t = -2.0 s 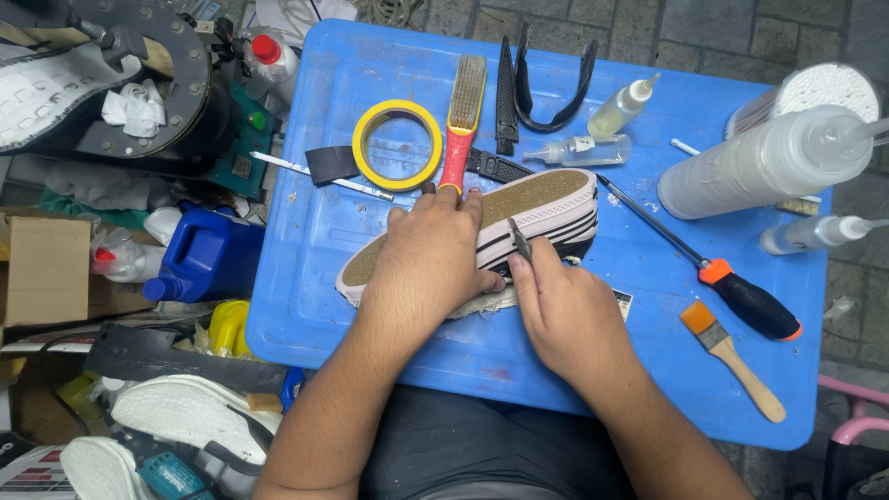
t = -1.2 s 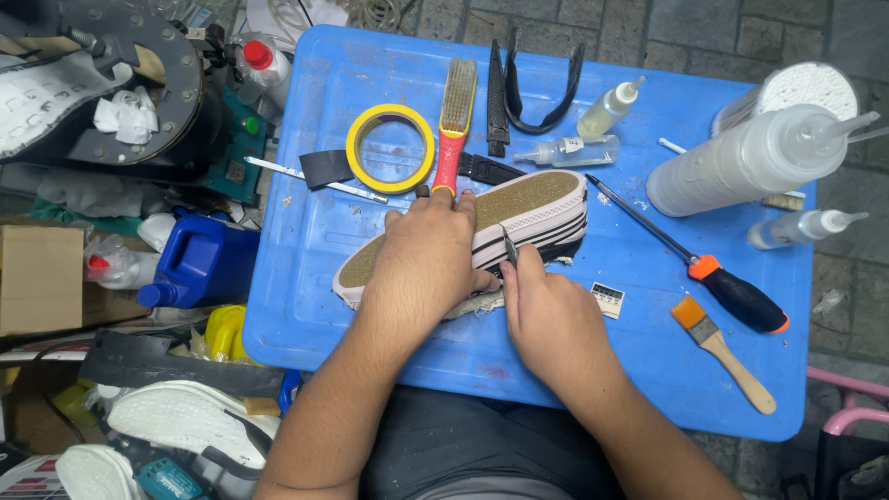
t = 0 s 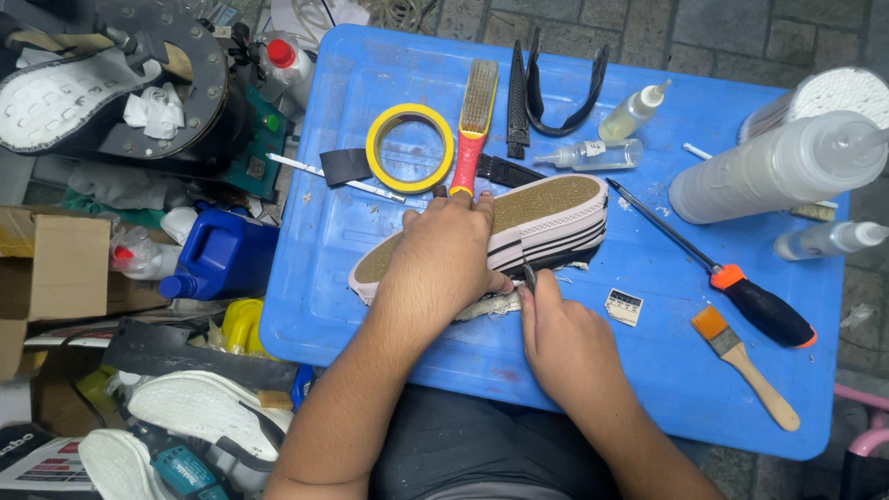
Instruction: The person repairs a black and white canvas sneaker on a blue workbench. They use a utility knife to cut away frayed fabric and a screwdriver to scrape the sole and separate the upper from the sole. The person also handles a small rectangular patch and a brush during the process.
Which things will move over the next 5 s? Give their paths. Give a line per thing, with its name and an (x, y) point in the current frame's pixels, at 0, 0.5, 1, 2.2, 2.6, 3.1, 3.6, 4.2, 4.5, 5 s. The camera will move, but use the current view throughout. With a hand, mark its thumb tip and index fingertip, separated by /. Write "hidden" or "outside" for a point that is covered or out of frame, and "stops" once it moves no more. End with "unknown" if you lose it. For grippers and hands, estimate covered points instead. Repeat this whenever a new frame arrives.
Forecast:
grey and red utility knife: (531, 279) (554, 297) (531, 253) (526, 259) (530, 258) (534, 267) (538, 273) (552, 288) (570, 270) (587, 265)
small metal knife blade: (525, 262) (539, 274) (518, 233) (519, 238) (527, 238) (528, 241) (526, 241) (527, 246) (616, 262) (616, 262)
left hand: (504, 294)/(482, 193) (504, 294)/(482, 194) (503, 296)/(483, 194) (505, 292)/(481, 193) (503, 293)/(481, 200) (507, 290)/(481, 196) (508, 295)/(480, 194) (507, 294)/(477, 196) (518, 287)/(518, 191) (520, 254)/(537, 239)
right hand: (521, 294)/(539, 295) (545, 309)/(549, 306) (525, 271)/(540, 275) (517, 275)/(537, 273) (520, 277)/(537, 269) (524, 283)/(541, 284) (528, 281)/(527, 284) (551, 296)/(542, 286) (574, 288)/(560, 268) (591, 285)/(571, 255)

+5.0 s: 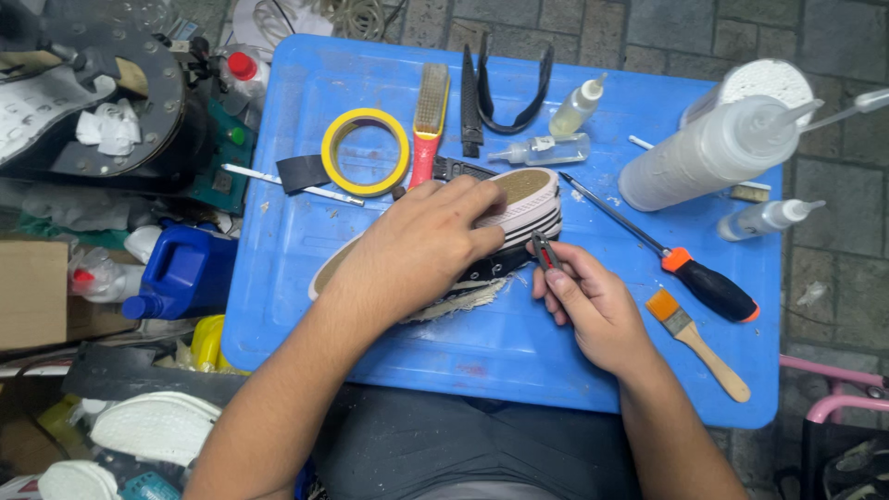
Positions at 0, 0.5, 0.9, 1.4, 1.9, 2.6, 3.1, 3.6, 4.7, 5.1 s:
black and white canvas sneaker: (465, 243) (481, 242) (442, 249) (442, 249) (451, 247) (339, 191) (352, 216) stops
grey and red utility knife: (547, 258) (565, 254) (662, 258) (660, 257) (637, 250) (590, 278) (557, 277) (529, 276) (556, 275) (568, 275)
black and orange screwdriver: (675, 260) (675, 260) (675, 260) (675, 260) (675, 260) (675, 260) (675, 260) hidden (712, 303) (785, 306)
left hand: (477, 249)/(492, 233) (515, 242)/(508, 227) (589, 203)/(583, 192) (595, 223)/(597, 210) (477, 276)/(480, 203) (343, 146)/(330, 138) (552, 298)/(567, 244) (506, 265)/(519, 255) (580, 260)/(611, 240) (568, 270)/(553, 232)
right hand: (552, 277)/(533, 249) (568, 263)/(559, 234) (658, 259)/(653, 228) (652, 263)/(653, 227) (621, 267)/(629, 229) (579, 291)/(585, 258) (573, 278)/(568, 250) unknown

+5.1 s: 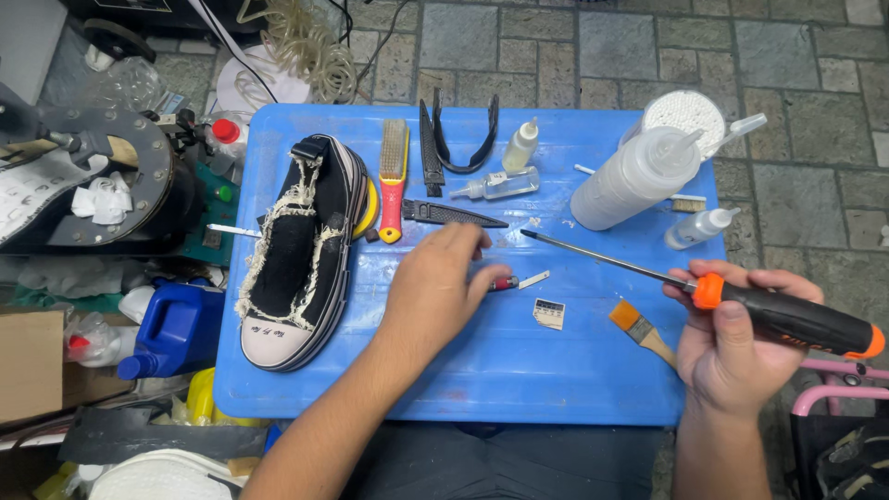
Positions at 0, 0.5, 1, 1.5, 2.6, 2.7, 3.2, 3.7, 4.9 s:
grey and red utility knife: (500, 283) (479, 250) (473, 259) (444, 268) (444, 268) (444, 268) (444, 268) (444, 268) (473, 258)
black and orange screwdriver: (711, 292) (696, 295) (622, 268) (535, 254) (516, 308) (510, 307) (521, 292) (508, 275) (600, 260)
left hand: (510, 280)/(492, 245) (478, 251)/(484, 238) (482, 273)/(480, 254) (475, 295)/(469, 262) (494, 324)/(492, 317) (497, 321)/(487, 312) (375, 207)/(399, 216) (387, 218)/(408, 219) (471, 269)/(476, 250)
right hand: (723, 302)/(751, 285) (715, 314)/(756, 291) (638, 288)/(702, 271) (603, 279)/(621, 254) (517, 334)/(506, 303) (516, 330)/(505, 302) (524, 324)/(518, 284) (502, 324)/(499, 280) (612, 302)/(614, 261)

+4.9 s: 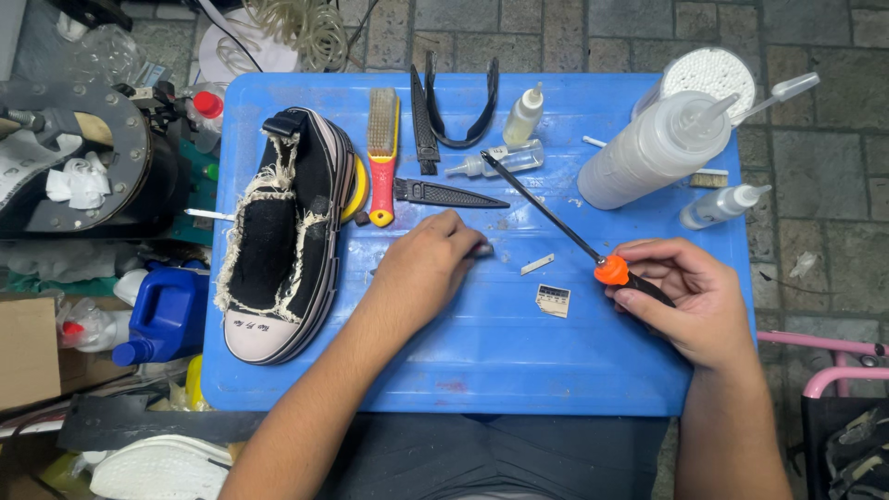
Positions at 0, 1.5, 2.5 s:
grey and red utility knife: (472, 250) (422, 220) (417, 226)
black and orange screwdriver: (611, 269) (592, 278) (542, 247)
left hand: (472, 260)/(476, 240) (442, 221)/(439, 183) (441, 223)/(439, 186)
right hand: (622, 297)/(625, 252) (614, 296)/(599, 267) (541, 258)/(541, 242)

